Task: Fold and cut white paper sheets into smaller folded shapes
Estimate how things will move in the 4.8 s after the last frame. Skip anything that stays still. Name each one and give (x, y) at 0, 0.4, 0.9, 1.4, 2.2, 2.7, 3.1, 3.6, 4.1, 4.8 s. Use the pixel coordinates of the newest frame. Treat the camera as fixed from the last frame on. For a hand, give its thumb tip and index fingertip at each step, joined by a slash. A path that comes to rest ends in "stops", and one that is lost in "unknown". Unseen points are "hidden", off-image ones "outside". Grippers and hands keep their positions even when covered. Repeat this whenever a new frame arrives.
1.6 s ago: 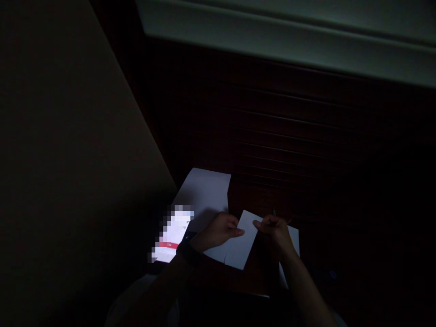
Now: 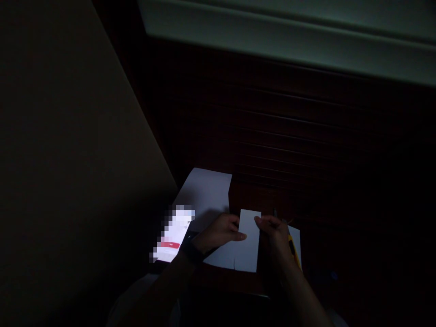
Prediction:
folded white paper piece: (245, 247) (243, 249) (242, 230) (237, 214) (236, 218) (249, 248) (244, 245) (241, 242) (245, 238) (250, 233)
left hand: (247, 238)/(246, 232) (247, 240)/(246, 234) (244, 222)/(243, 218) (234, 205)/(234, 204) (235, 208)/(236, 206) (251, 225)/(251, 216) (242, 212)/(242, 215) (237, 210)/(236, 213) unknown
right hand: (259, 218)/(259, 221) (263, 216)/(261, 220) (258, 217)/(253, 218) (244, 231)/(248, 218) (253, 228)/(254, 210) (255, 224)/(256, 228) (249, 227)/(247, 229) (250, 229)/(247, 230) (259, 227)/(253, 231) (259, 221)/(259, 220)

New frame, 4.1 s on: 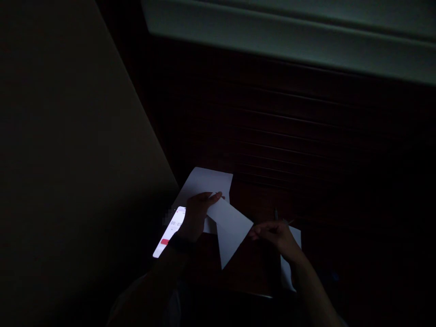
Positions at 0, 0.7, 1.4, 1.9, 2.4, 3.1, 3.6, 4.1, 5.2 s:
folded white paper piece: (245, 237) (250, 232) (260, 232) (263, 227) (256, 250) (248, 253) (242, 237) (250, 234) (256, 242)
right hand: (259, 227)/(254, 230) (260, 221)/(260, 220) (273, 217)/(272, 221) (276, 212)/(275, 215) (256, 230)/(252, 231) (259, 234)/(254, 240) (272, 228)/(268, 235) (263, 219)/(264, 224) (268, 220)/(269, 226)

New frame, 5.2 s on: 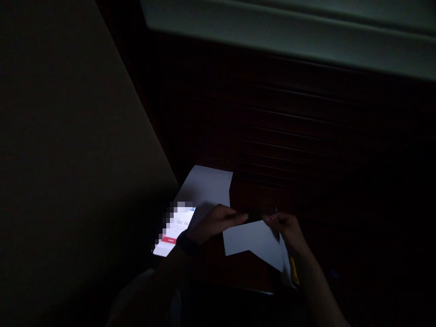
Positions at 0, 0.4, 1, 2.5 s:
folded white paper piece: (256, 239) (248, 225) (251, 214) (246, 244)
yellow utility knife: (293, 266) (293, 266) (298, 259) outside
left hand: (244, 218)/(246, 224) (238, 216)/(236, 225) (242, 230)/(244, 214) (239, 254)/(246, 256)
right hand: (268, 218)/(269, 223) (287, 210)/(284, 214) (290, 244)/(295, 244) (267, 287)/(268, 283)

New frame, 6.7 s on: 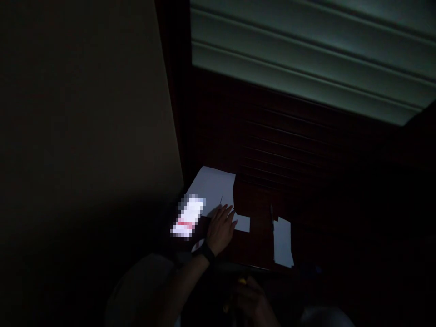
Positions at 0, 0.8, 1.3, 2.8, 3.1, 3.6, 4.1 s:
folded white paper piece: (236, 221) (233, 216) (238, 219) (240, 235) (240, 239) (237, 244) (238, 247)
yellow utility knife: (241, 283) (263, 219) (262, 213) (256, 252) (255, 260) (255, 261) (256, 265)
left hand: (237, 220)/(237, 212) (264, 244)/(260, 240) (235, 234)/(236, 213) (247, 237)/(250, 223) (246, 240)/(249, 226) (241, 250)/(245, 235) (241, 252)/(246, 237)
right hand: (234, 296)/(231, 293) (262, 219)/(267, 214) (265, 220)/(263, 213) (265, 264)/(260, 249) (264, 272)/(259, 256) (263, 271)/(259, 255) (262, 275)/(260, 259)

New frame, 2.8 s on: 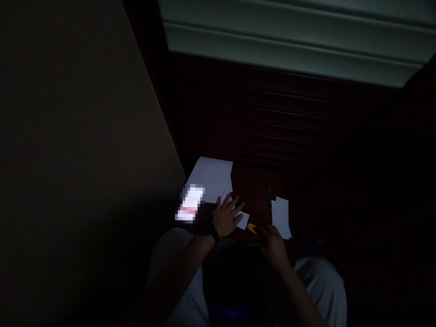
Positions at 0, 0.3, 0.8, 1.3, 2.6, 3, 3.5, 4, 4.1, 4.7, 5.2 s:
folded white paper piece: (236, 214) (236, 218) (233, 222) (235, 225) hidden hidden hidden (234, 224) stops
yellow utility knife: (253, 228) (253, 235) (253, 236) (253, 239) (251, 237) (251, 237) (253, 238) (254, 241) (254, 241) stops
left hand: (243, 216)/(246, 204) (243, 219)/(245, 206) (238, 228)/(241, 214) (239, 229)/(242, 216) unknown
right hand: (261, 238)/(256, 226) (261, 245)/(256, 231) (260, 243)/(256, 231) (259, 247)/(256, 234) (258, 245)/(255, 235) (258, 246)/(254, 235) (263, 251)/(256, 236) (266, 256)/(258, 240) (265, 254)/(258, 239) (259, 248)/(254, 236) (259, 248)/(255, 235)

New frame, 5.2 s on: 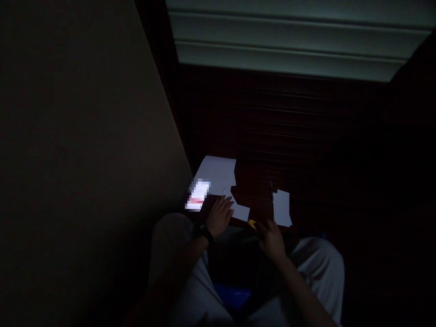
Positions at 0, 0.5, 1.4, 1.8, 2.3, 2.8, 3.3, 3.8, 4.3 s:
yellow utility knife: (253, 223) (254, 222) (255, 220) (254, 214) (254, 213) (253, 218) (250, 222) stops
right hand: (260, 231)/(256, 221) (262, 229)/(257, 219) (263, 226)/(259, 217) (262, 220)/(257, 212) (261, 218)/(257, 210) (256, 221)/(252, 214) (257, 227)/(252, 218) (258, 228)/(252, 218) (260, 230)/(252, 220)

